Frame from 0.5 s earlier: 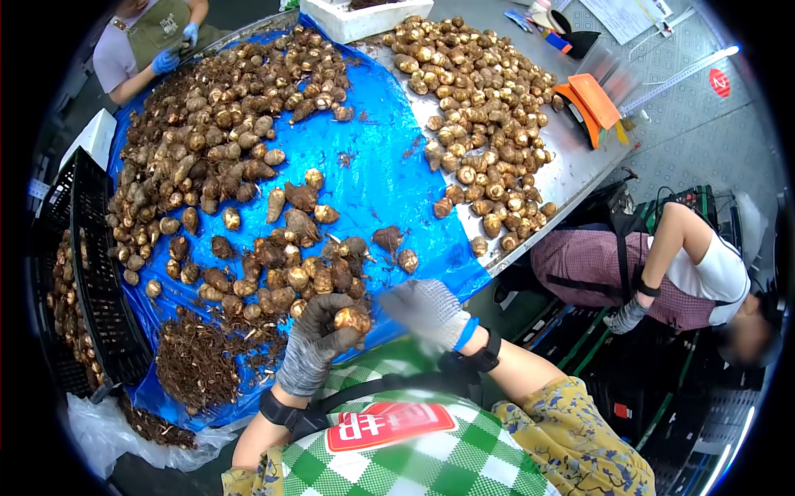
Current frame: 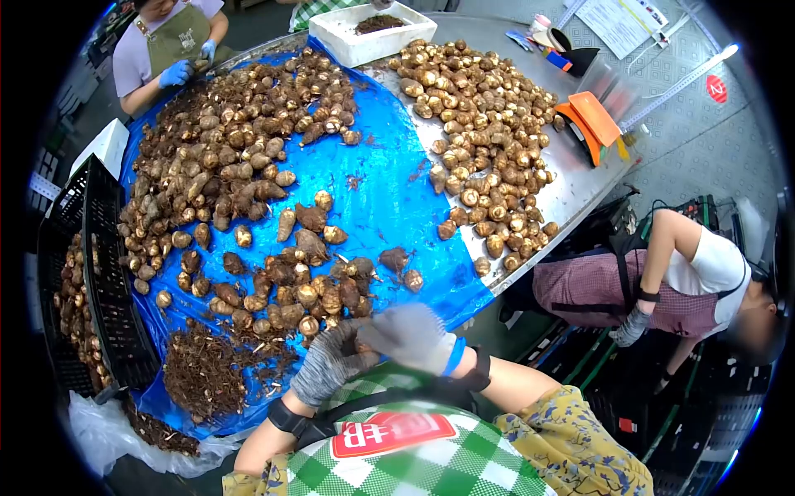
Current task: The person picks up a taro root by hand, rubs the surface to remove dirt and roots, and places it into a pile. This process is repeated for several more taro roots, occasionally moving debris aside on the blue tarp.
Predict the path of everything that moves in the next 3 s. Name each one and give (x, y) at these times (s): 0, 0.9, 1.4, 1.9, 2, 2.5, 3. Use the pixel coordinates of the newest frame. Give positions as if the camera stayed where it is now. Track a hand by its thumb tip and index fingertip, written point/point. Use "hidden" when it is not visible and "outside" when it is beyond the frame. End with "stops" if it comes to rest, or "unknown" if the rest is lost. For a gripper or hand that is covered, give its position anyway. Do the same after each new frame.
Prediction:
brown taro root: (364, 345) (351, 320) (347, 329) (346, 328) (341, 327) (334, 331) (352, 335)
left hand: (378, 361)/(377, 325) (361, 337)/(355, 302) (353, 341)/(350, 306) (358, 346)/(352, 312) (352, 341)/(349, 310) (346, 341)/(345, 313) (344, 329)/(356, 309)
right hand: (365, 337)/(383, 337) (373, 329)/(375, 314) (376, 312)/(380, 310) (358, 341)/(362, 324) (356, 331)/(353, 310) (354, 336)/(351, 329) (340, 354)/(354, 320)

